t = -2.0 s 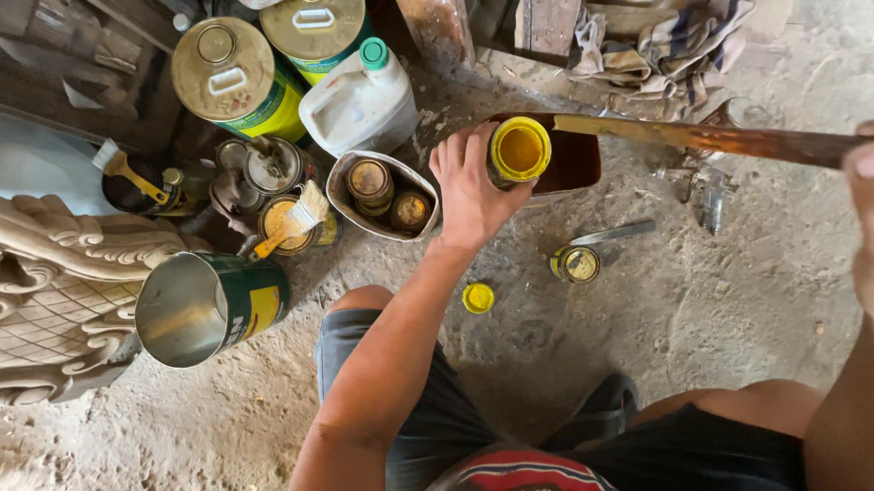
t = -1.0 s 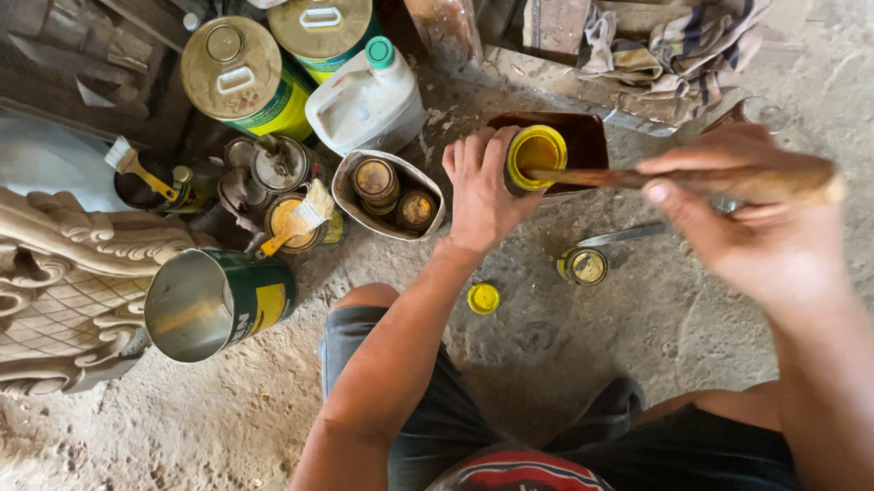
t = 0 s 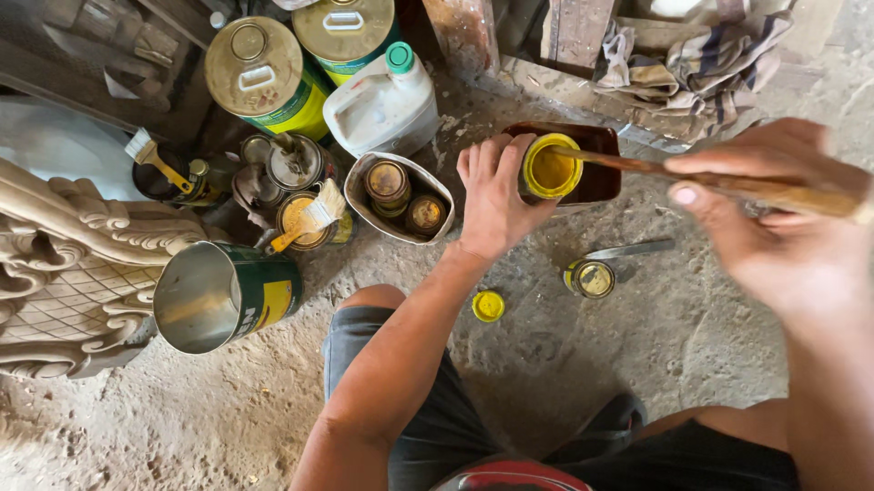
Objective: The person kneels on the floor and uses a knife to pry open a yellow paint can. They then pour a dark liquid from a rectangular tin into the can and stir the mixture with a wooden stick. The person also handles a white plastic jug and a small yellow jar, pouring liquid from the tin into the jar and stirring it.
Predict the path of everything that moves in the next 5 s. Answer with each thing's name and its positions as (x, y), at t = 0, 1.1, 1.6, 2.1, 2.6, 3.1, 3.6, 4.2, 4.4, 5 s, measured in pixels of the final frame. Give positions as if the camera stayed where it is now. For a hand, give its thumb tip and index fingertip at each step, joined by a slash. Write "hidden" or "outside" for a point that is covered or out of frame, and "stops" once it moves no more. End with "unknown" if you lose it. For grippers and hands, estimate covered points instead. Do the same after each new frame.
small open yellow paint can: (550, 166) (534, 165) (521, 121) (540, 134) (523, 120) (507, 119) (517, 124) (521, 129) (522, 131) (518, 136)
wooden stirring stick: (696, 176) (670, 151) (590, 162) (596, 161) (590, 154) (613, 151) (619, 154) (620, 151) (612, 159) (620, 150)
left hand: (548, 199)/(530, 136) (518, 150)/(530, 118) (532, 126)/(537, 106) (531, 165)/(525, 107) (544, 145)/(494, 111) (522, 156)/(485, 101) (529, 162)/(496, 96) (527, 166)/(501, 98) stops
right hand: (674, 192)/(681, 172) (683, 141)/(683, 137) (576, 168)/(578, 156) (580, 162)/(587, 152) (579, 160)/(583, 151) (600, 163)/(599, 157) (602, 162)/(604, 154) (598, 162)/(598, 150) (596, 166)/(596, 158) (597, 155)/(602, 150)

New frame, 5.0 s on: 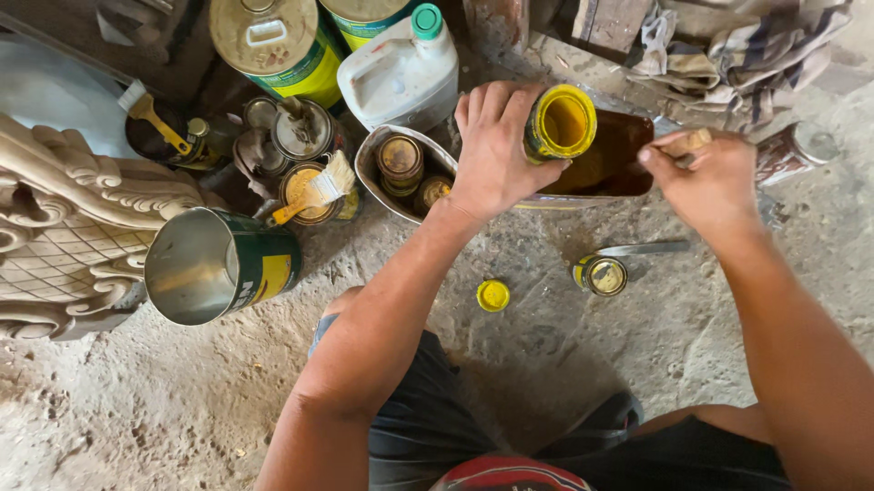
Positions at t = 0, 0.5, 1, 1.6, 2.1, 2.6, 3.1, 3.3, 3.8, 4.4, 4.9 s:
small open yellow paint can: (560, 124) (556, 118) (550, 118) (545, 116) (543, 111) (543, 113) (603, 173) (623, 185) (643, 196) stops
wooden stirring stick: (666, 147) (703, 121) (640, 154) (646, 161) (619, 184) (733, 179) outside outside outside outside outside
open rectangular tin: (595, 161) (595, 161) (595, 161) (595, 161) (597, 156) (667, 150) (854, 157) (872, 162) (864, 183) outside outside
left hand: (559, 162)/(544, 85) (555, 156)/(539, 79) (552, 157)/(534, 82) (548, 157)/(526, 83) (550, 151)/(517, 79) (556, 155)/(517, 86) (604, 214)/(581, 142) (622, 225)/(605, 153) (634, 232)/(627, 162) (639, 229)/(627, 160) (641, 229)/(628, 158)
right hand: (639, 151)/(645, 146) (691, 120)/(692, 116) (635, 157)/(635, 147) (648, 171)/(645, 163) (604, 202)/(615, 183) (707, 191)/(710, 178) outside outside outside outside outside

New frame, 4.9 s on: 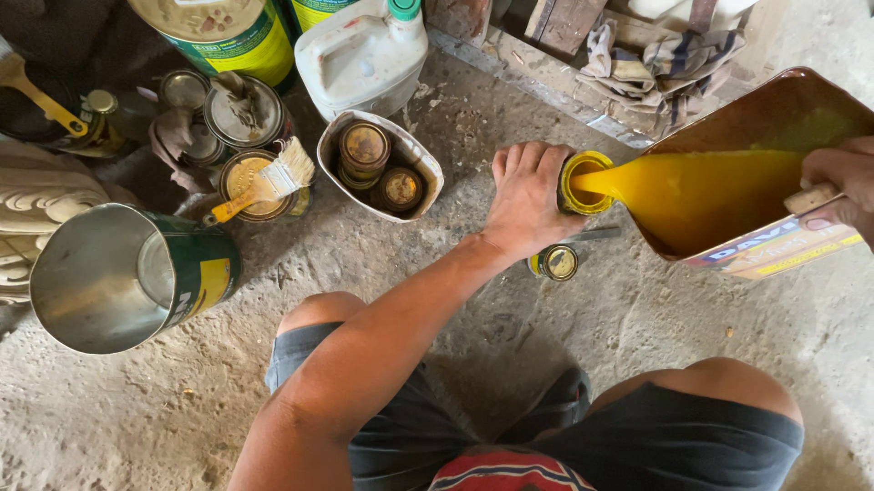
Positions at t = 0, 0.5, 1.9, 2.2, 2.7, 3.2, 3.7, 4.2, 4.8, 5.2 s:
small open yellow paint can: (586, 184) (577, 180) (522, 115) (529, 129) (553, 158) (558, 161) (556, 150) (559, 146) (557, 155) (558, 156)
wooden stirring stick: (814, 196) (806, 189) (713, 178) (721, 165) (728, 202) (728, 210) (703, 219) (669, 225) (713, 183) (701, 184)
open rectangular tin: (751, 177) (727, 165) (643, 170) stops
left hand: (581, 218)/(571, 149) (573, 215)/(560, 147) (520, 153)/(507, 76) (521, 162)/(518, 88) (537, 190)/(550, 117) (546, 194)/(558, 122) (550, 185)/(549, 118) (548, 186)/(545, 112) (539, 189)/(550, 118) (540, 190)/(552, 117)
right hand: (803, 218)/(816, 191) (782, 209)/(787, 187) (721, 187)/(724, 182) (794, 210)/(778, 209) (719, 204)/(718, 202) (729, 202)/(727, 200) (704, 241)/(709, 247) (665, 243)/(675, 245) (721, 193)/(717, 183) (715, 195)/(718, 182)

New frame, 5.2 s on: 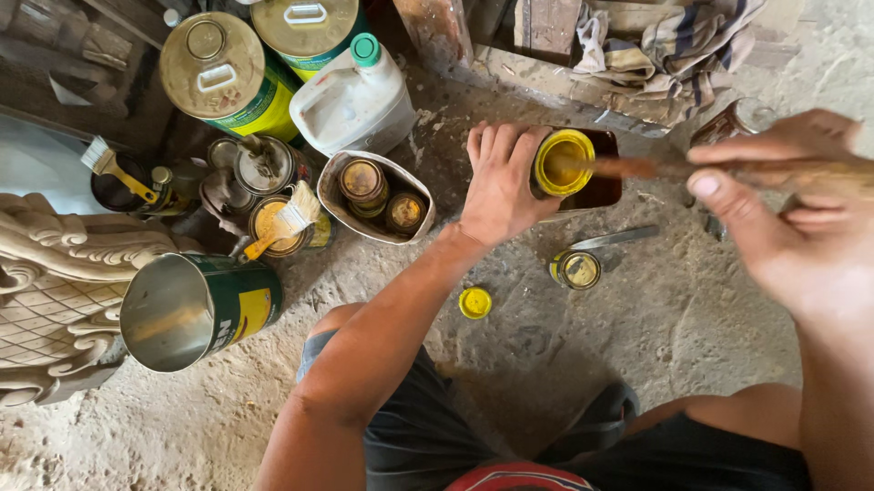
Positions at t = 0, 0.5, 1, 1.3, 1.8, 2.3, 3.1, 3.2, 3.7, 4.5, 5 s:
small open yellow paint can: (563, 164) (564, 164) (563, 165) (565, 167) (557, 156) (559, 159) (538, 164) (547, 170) (551, 156) (534, 156) (533, 123)
wooden stirring stick: (696, 170) (701, 166) (705, 157) (704, 161) (712, 152) (712, 152) (744, 136) (727, 140) (616, 161) (609, 173) (613, 169)
left hand: (553, 199)/(546, 129) (555, 197)/(548, 131) (555, 199)/(547, 130) (555, 203)/(549, 131) (548, 193)/(539, 121) (548, 194)/(539, 125) (520, 177)/(551, 124) (533, 161)/(554, 123) (549, 145)/(553, 112) (561, 152)/(508, 154) (545, 158)/(506, 99)
right hand: (712, 179)/(716, 165) (710, 170)/(716, 164) (723, 162)/(724, 155) (724, 157)/(725, 149) (729, 158)/(727, 148) (727, 158)/(726, 150) (826, 126)/(807, 126) (770, 126)/(764, 128) (610, 170)/(615, 163) (597, 177)/(595, 172) (601, 176)/(597, 170)

